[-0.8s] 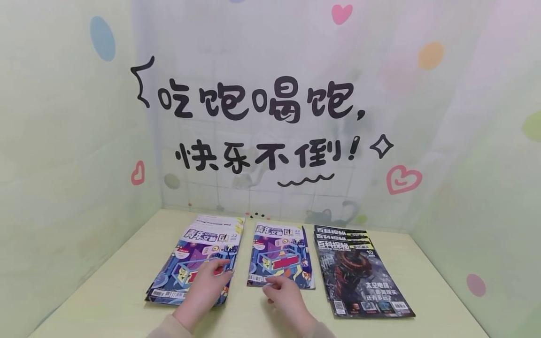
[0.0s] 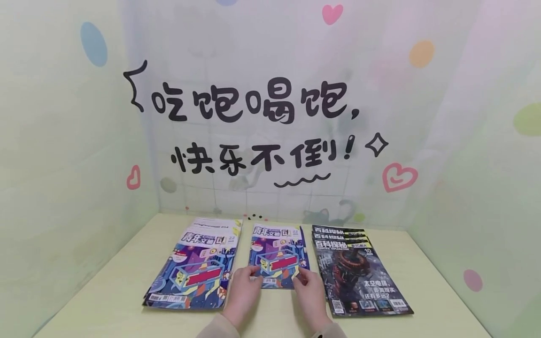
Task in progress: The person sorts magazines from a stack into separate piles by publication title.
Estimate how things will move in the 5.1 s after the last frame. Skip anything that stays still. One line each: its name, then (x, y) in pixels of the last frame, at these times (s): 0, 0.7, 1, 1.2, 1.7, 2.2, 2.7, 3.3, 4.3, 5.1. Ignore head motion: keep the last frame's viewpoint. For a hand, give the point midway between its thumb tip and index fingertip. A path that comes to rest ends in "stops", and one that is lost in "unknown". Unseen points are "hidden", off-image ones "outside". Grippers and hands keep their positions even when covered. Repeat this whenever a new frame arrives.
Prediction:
left hand: (252, 271) (250, 276) (249, 276) (249, 276) (243, 274) (241, 271) stops
right hand: (287, 272) (290, 277) (288, 277) (288, 277) (293, 275) (295, 274) (297, 275) (300, 272) stops

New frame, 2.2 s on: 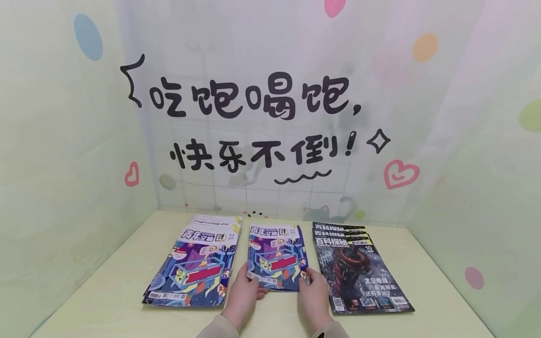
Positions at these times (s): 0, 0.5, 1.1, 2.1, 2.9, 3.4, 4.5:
purple cartoon-cover magazine: (275, 255) (275, 253) (276, 254) (276, 256) (280, 254) (246, 254) (196, 271)
left hand: (242, 269) (241, 271) (240, 272) (240, 269) (241, 267) (203, 270) (148, 285)
right hand: (295, 272) (298, 273) (301, 270) (301, 273) (303, 272) (270, 274) (209, 291)

